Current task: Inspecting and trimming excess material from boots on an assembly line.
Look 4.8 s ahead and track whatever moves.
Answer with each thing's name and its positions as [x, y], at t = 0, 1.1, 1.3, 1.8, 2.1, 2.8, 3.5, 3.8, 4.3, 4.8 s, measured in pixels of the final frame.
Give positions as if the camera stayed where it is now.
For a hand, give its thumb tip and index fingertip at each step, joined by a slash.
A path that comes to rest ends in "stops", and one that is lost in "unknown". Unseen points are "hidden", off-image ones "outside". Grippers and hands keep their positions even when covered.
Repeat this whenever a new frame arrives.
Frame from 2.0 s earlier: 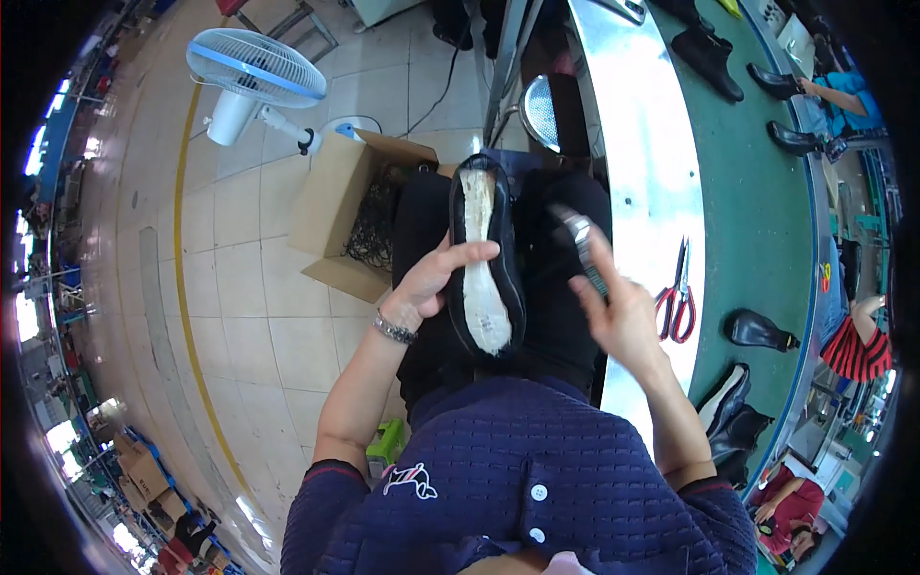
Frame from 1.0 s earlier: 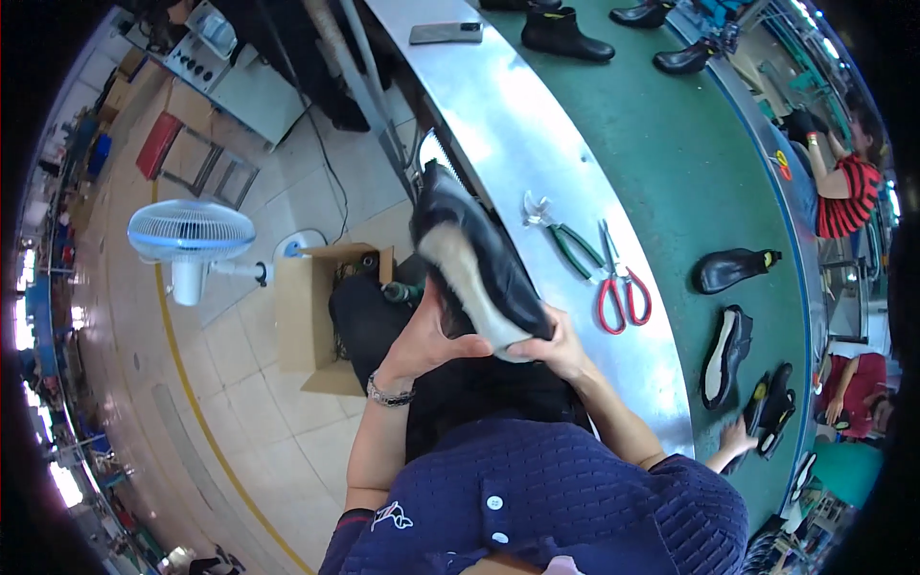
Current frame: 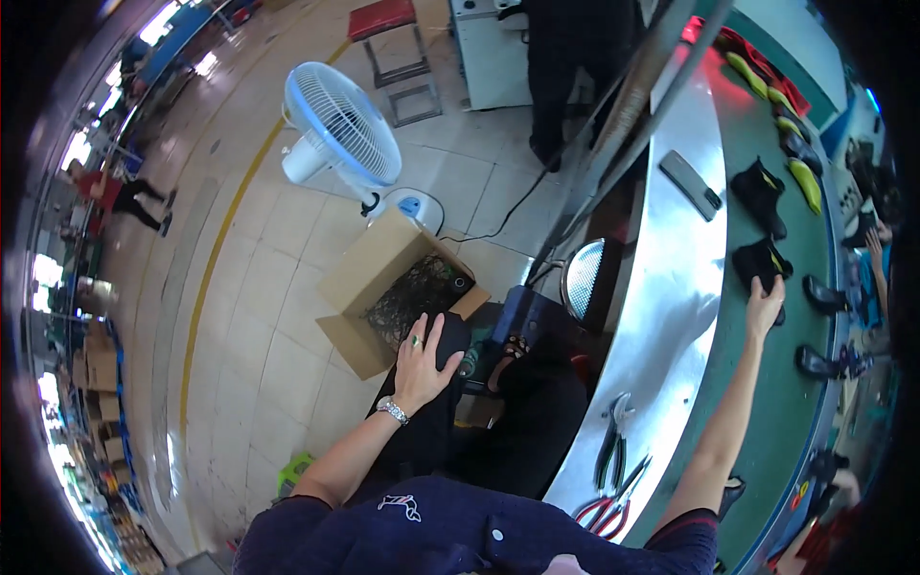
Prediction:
black ankle boot with white insole: [760, 267] [580, 504] [500, 484] [486, 457] [545, 484] [629, 524] [637, 508] [632, 489] stops
left hand: [458, 355]/[437, 316] [487, 517]/[544, 426] [466, 512]/[510, 427] [458, 498]/[486, 413] [509, 496]/[555, 465] [632, 549]/[651, 485] [623, 516]/[673, 446] [576, 511]/[634, 486] [566, 517]/[620, 499] [572, 513]/[618, 489]
right hand: [756, 277]/[776, 275] [686, 446]/[667, 446] [571, 446]/[558, 460] [525, 458]/[542, 414] [549, 511]/[561, 488] [625, 561]/[637, 545] [634, 521]/[649, 528] [654, 510]/[685, 477] [615, 520]/[626, 493] [611, 520]/[626, 489]

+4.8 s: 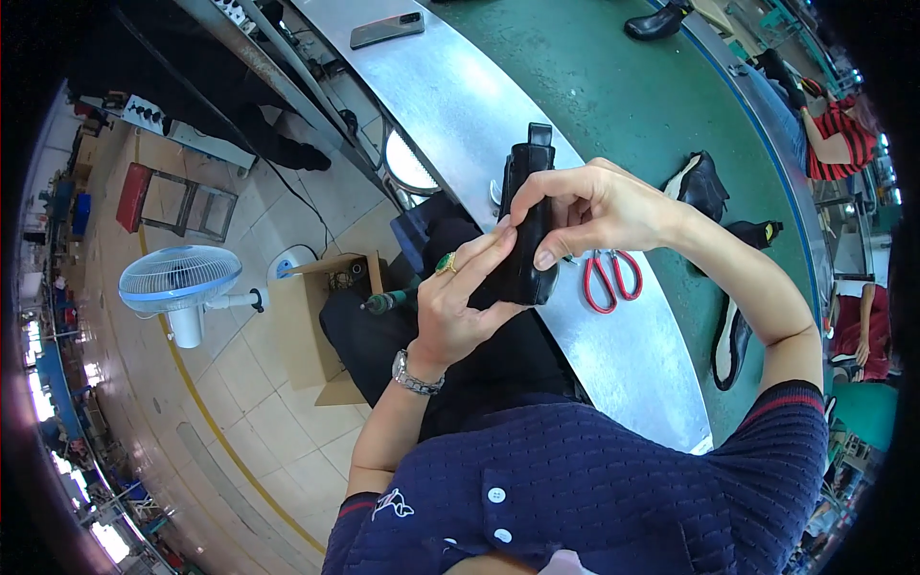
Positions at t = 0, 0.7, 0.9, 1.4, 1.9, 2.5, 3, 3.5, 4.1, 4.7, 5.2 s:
black ankle boot with white insole: [528, 223] [525, 224] [530, 223] [359, 319] [386, 364] [403, 346] [402, 346] [407, 338] [409, 338] [406, 344] [394, 356]
green-handled lasting pliers: [497, 194] [497, 194] [497, 194] [530, 212] [505, 236] [381, 318] [383, 311] [360, 318] [329, 316] [318, 317] [499, 203]
left hand: [526, 296]/[512, 234] [528, 293]/[503, 228] [536, 294]/[512, 195] [316, 340]/[344, 314] [347, 332]/[377, 325] [349, 302]/[349, 276] [350, 301]/[346, 276] [348, 295]/[348, 278] [349, 300]/[345, 278] [349, 305]/[344, 278] [341, 294]/[350, 279]
right hand: [540, 261]/[517, 226] [575, 198]/[567, 151] [572, 207]/[567, 154] [537, 229]/[544, 196] [500, 247]/[500, 238] [388, 322]/[385, 288] [413, 322]/[389, 284] [407, 315]/[377, 286] [388, 297]/[336, 275] [391, 304]/[333, 278] [514, 218]/[521, 176]

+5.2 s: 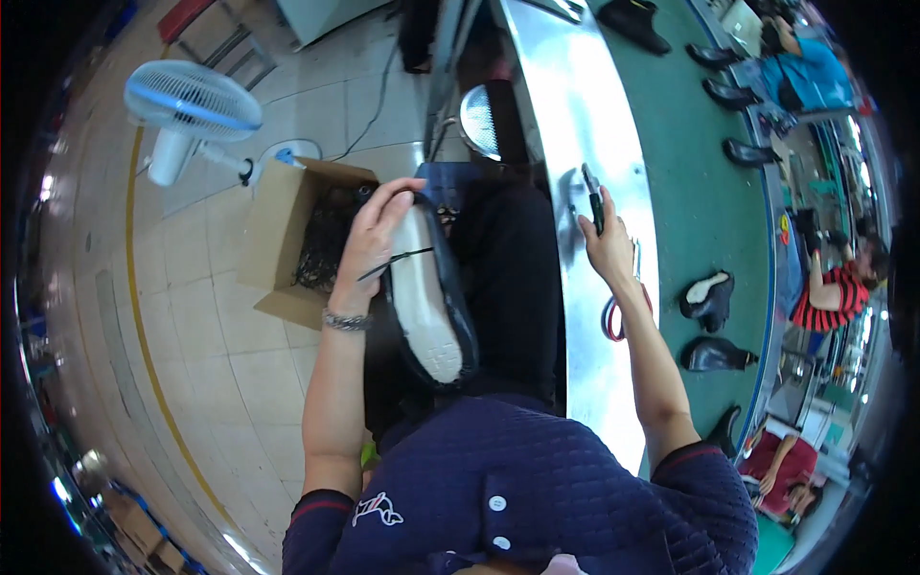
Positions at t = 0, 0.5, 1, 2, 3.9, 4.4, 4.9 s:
black ankle boot with white insole: [427, 290] [428, 293] [439, 282] [439, 284] [496, 180] [484, 196] [491, 203]
green-handled lasting pliers: [595, 201] [590, 224] [590, 224] [590, 224] [592, 210] [550, 205] [540, 212]
red-handled scissors: [630, 298] [631, 306] [522, 341] [496, 325] [621, 319] stops
left hand: [406, 197]/[420, 188] [405, 196]/[416, 177] [410, 273]/[380, 229] [408, 261]/[405, 256] [502, 149]/[486, 145] [497, 226]/[483, 144] [495, 235]/[503, 176]
right hand: [579, 221]/[602, 190] [624, 326]/[640, 320] [555, 383]/[513, 366] [505, 314]/[499, 374] [592, 222]/[599, 219] [552, 222]/[534, 171] [560, 239]/[551, 194]

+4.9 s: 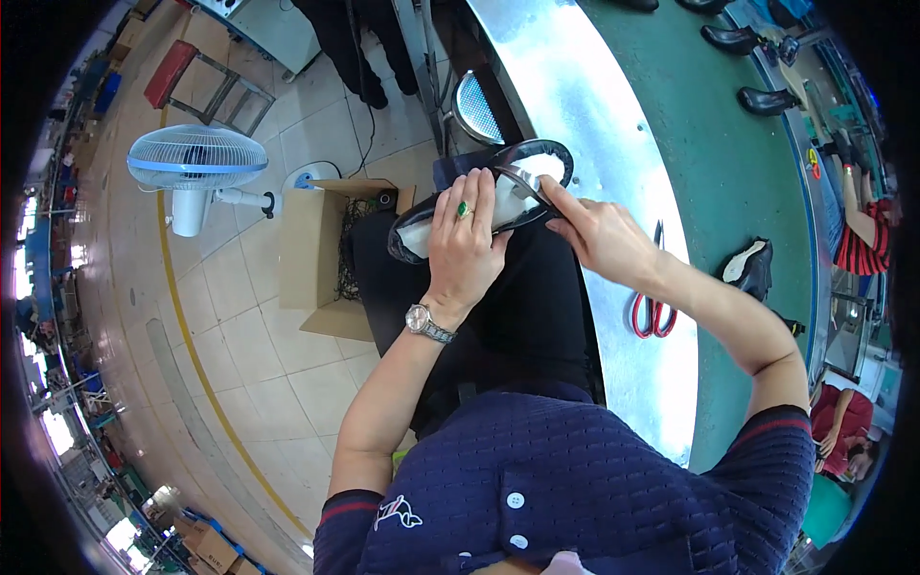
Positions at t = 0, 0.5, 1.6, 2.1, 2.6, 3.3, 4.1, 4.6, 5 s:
black ankle boot with white insole: [484, 200] [472, 202] [473, 193] [472, 192] [477, 185] [461, 189] [422, 289] [433, 294] [437, 284]
green-handled lasting pliers: [542, 197] [545, 152] [516, 168] [510, 165] [484, 187] [449, 190] [487, 275] [411, 320] [421, 321]
left hand: [499, 230]/[488, 170] [496, 221]/[486, 173] [494, 213]/[485, 177] [472, 227]/[452, 179] [478, 224]/[462, 190] [450, 244]/[414, 200] [413, 302]/[390, 281] [410, 323]/[411, 325] [396, 316]/[412, 281]
right hand: [563, 223]/[544, 178] [549, 177]/[539, 123] [535, 189]/[511, 135] [531, 193]/[503, 133] [510, 211]/[477, 152] [477, 227]/[449, 163] [509, 300]/[486, 247] [465, 331]/[411, 292] [484, 323]/[424, 303]

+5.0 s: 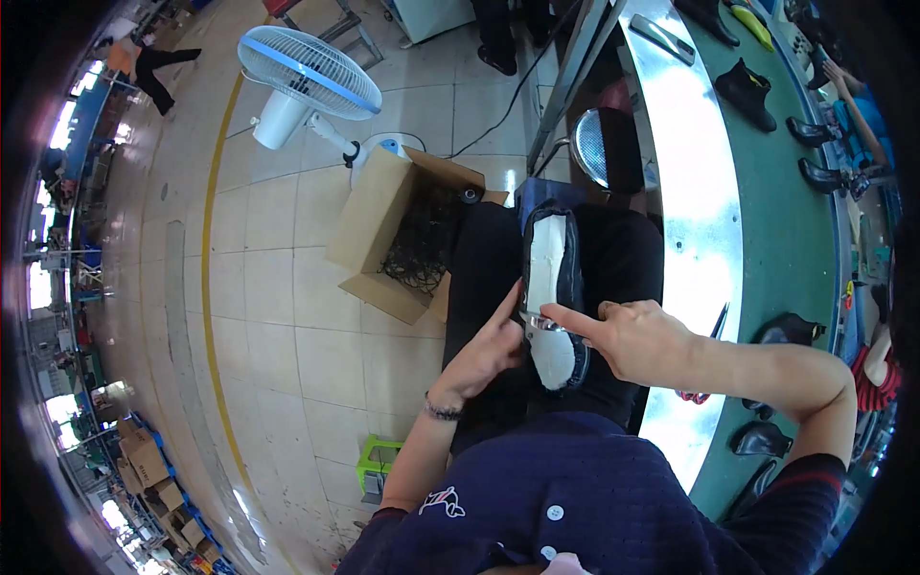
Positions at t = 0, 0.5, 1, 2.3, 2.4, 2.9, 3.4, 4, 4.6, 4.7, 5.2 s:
green-handled lasting pliers: [558, 323] [573, 325] [532, 256] [568, 338] [567, 358] [568, 364] [511, 367] [516, 358] [527, 405] [525, 419] [537, 393]
left hand: [509, 311]/[524, 284] [539, 286]/[531, 258] [539, 287]/[524, 249] [502, 299]/[548, 287] [510, 306]/[552, 293] [537, 324]/[529, 281] [551, 349]/[552, 320] [543, 345]/[521, 296] [571, 393]/[519, 292] stops
right hand: [593, 345]/[548, 308] [605, 343]/[562, 307] [573, 270]/[520, 223] [618, 345]/[563, 312] [618, 357]/[552, 341] [615, 356]/[551, 345] [578, 348]/[502, 329] [588, 355]/[513, 325] [575, 399]/[510, 392] [572, 403]/[509, 396] [589, 383]/[522, 368]

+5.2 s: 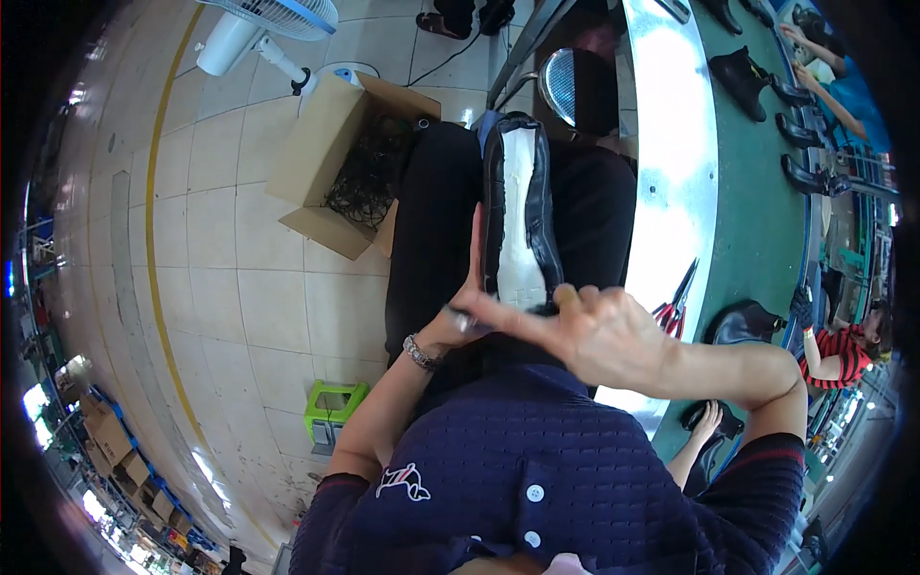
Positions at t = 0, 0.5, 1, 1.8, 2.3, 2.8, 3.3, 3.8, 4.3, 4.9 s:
black ankle boot with white insole: [519, 218] [519, 218] [517, 222] [516, 229] [572, 211] [638, 202] [719, 278] [740, 301] [736, 298] [729, 274]
green-handled lasting pliers: [500, 316] [512, 297] [498, 347] [645, 226] [708, 241] stops
left hand: [527, 324]/[477, 214] [517, 326]/[483, 233] [516, 318]/[472, 234] [538, 237]/[507, 180] [561, 298]/[540, 159] [626, 276]/[626, 203] [671, 312]/[709, 233] [721, 328]/[741, 299] [723, 319]/[730, 292] [680, 315]/[742, 265]
right hand: [558, 312]/[481, 287] [552, 312]/[485, 280] [545, 327]/[476, 312] [622, 254]/[652, 202] [609, 278]/[636, 226] [614, 315]/[622, 267] [731, 324]/[759, 266] [712, 331]/[740, 308] [715, 328]/[736, 307] [754, 300]/[761, 237]

